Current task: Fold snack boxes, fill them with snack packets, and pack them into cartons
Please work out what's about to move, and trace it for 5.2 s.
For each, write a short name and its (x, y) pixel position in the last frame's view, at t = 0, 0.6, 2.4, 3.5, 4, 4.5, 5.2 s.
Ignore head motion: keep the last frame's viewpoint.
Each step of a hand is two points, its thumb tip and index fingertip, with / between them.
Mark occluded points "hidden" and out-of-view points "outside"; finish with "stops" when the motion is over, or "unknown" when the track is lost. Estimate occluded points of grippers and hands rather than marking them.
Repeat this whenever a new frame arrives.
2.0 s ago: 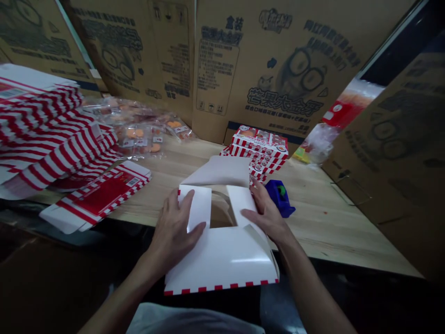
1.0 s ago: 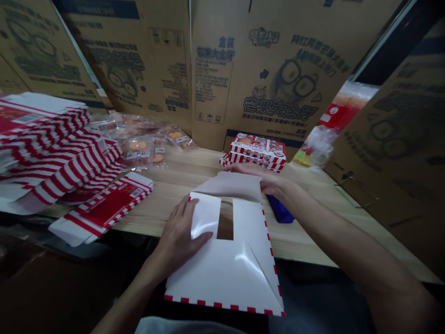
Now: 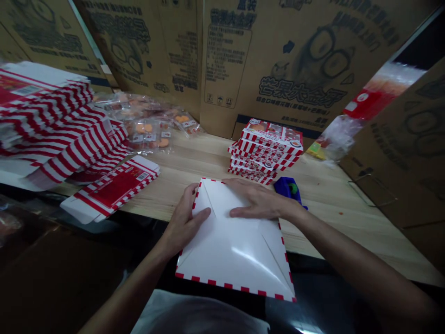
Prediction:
red-and-white striped snack box with white interior: (235, 241) (260, 263) (186, 154) stops
bunch of red-and-white striped snack packets: (271, 142) hidden (274, 139) (248, 204) (249, 204) (247, 201) (241, 202)
left hand: (206, 207)/(200, 184) (146, 219)/(165, 153) unknown
right hand: (229, 214)/(222, 180) (256, 157)/(254, 161) (296, 136)/(287, 144) (261, 233)/(265, 201) (261, 236)/(261, 204) (269, 236)/(269, 177) (252, 218)/(245, 184)

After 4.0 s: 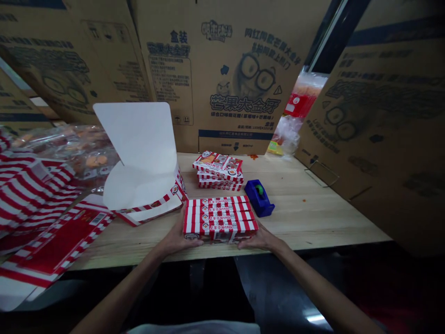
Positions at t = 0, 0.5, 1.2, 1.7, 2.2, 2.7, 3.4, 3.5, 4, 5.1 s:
red-and-white striped snack box with white interior: (144, 184) (144, 184) (144, 184) (144, 184) (144, 184) (144, 184) (144, 193) (147, 196) (147, 192) (152, 193)
bunch of red-and-white striped snack packets: (219, 219) (213, 219) (209, 220) (208, 220) (207, 220) (209, 214) (121, 157) (127, 164) (120, 160) (155, 189)
left hand: (202, 241)/(193, 203) (202, 241)/(193, 204) (199, 242)/(189, 201) (200, 245)/(189, 202) (199, 246)/(187, 202) (187, 253)/(181, 212) (136, 211)/(156, 212) (137, 210)/(158, 211) (131, 209)/(159, 209) (138, 211)/(159, 207)
right hand: (236, 249)/(232, 214) (238, 250)/(228, 190) (223, 234)/(211, 200) (226, 237)/(210, 202) (228, 239)/(209, 201) (227, 224)/(211, 192) (149, 169)/(127, 133) (154, 173)/(132, 142) (145, 162)/(121, 136) (155, 198)/(157, 175)

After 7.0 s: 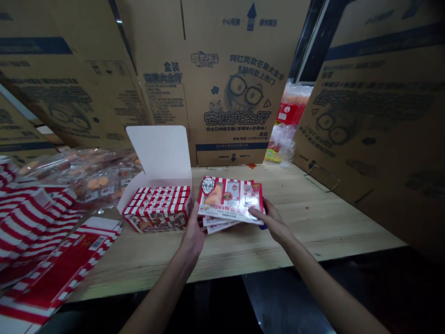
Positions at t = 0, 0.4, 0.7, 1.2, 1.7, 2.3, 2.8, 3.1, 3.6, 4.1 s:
bunch of red-and-white striped snack packets: (230, 203) (228, 237) (226, 237) (227, 235) (222, 237) (213, 238) (218, 221) (142, 150) (150, 171) (154, 173)
left hand: (197, 202)/(207, 202) (208, 246)/(207, 225) (205, 272)/(199, 221) (211, 255)/(200, 221) (210, 252)/(196, 217) (212, 259)/(195, 218) (157, 234)/(156, 210) (173, 198)/(169, 190) (172, 204)/(164, 192) (173, 206)/(163, 195)
right hand: (250, 208)/(252, 199) (253, 252)/(258, 215) (248, 263)/(244, 224) (246, 262)/(242, 232) (249, 267)/(237, 206) (232, 252)/(223, 217) (244, 226)/(226, 187) (171, 166)/(165, 126) (163, 166)/(157, 155) (164, 169)/(158, 155)

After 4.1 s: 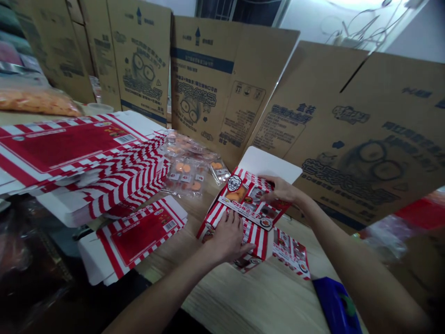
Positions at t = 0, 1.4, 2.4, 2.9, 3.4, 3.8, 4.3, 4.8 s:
red-and-white striped snack box with white interior: (238, 234) (238, 227) (241, 245) (234, 258) (236, 258) (237, 258) stops
bunch of red-and-white striped snack packets: (236, 230) (236, 224) (241, 250) (234, 266) hidden hidden hidden hidden
bunch of red-and-white striped snack packets: (253, 199) (244, 208) (249, 219) (240, 231) hidden hidden hidden hidden
left hand: (256, 243)/(240, 219) (255, 241)/(249, 224) unknown
right hand: (261, 198)/(255, 178) (228, 206)/(231, 194) (284, 229)/(275, 212) (269, 236)/(263, 221) unknown

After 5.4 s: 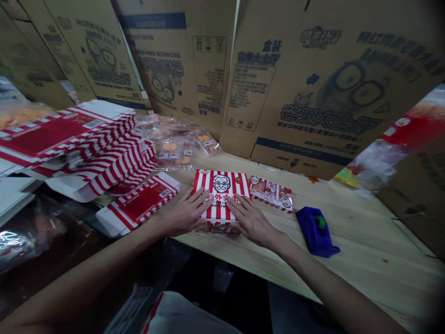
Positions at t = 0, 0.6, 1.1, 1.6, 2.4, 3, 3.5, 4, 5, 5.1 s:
left hand: (207, 221)/(213, 203) (212, 215)/(215, 200) (204, 226)/(218, 210) (218, 229)/(223, 212) (220, 224)/(226, 212) (217, 217)/(223, 210) (215, 213)/(225, 206) (218, 213)/(227, 206) stops
right hand: (231, 222)/(225, 204) (239, 210)/(227, 199) (237, 219)/(227, 204) (237, 231)/(229, 207) (252, 221)/(245, 207) (249, 219)/(245, 209) (304, 235)/(300, 227) (331, 239)/(328, 244) (342, 263)/(333, 268) (339, 258)/(331, 262)

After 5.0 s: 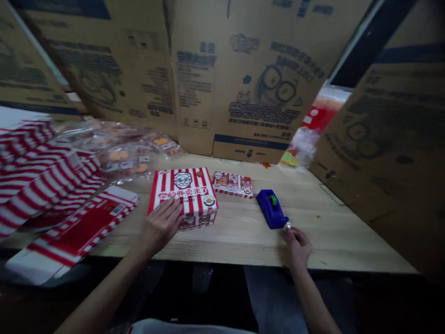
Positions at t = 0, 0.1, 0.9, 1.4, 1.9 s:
small strip of clear tape: (287, 225) (283, 227) (178, 197) (177, 198) hidden
right hand: (288, 228)/(284, 235) (285, 225)/(281, 230) (181, 211)/(186, 210) (182, 209)/(186, 209) (209, 225)/(193, 218)

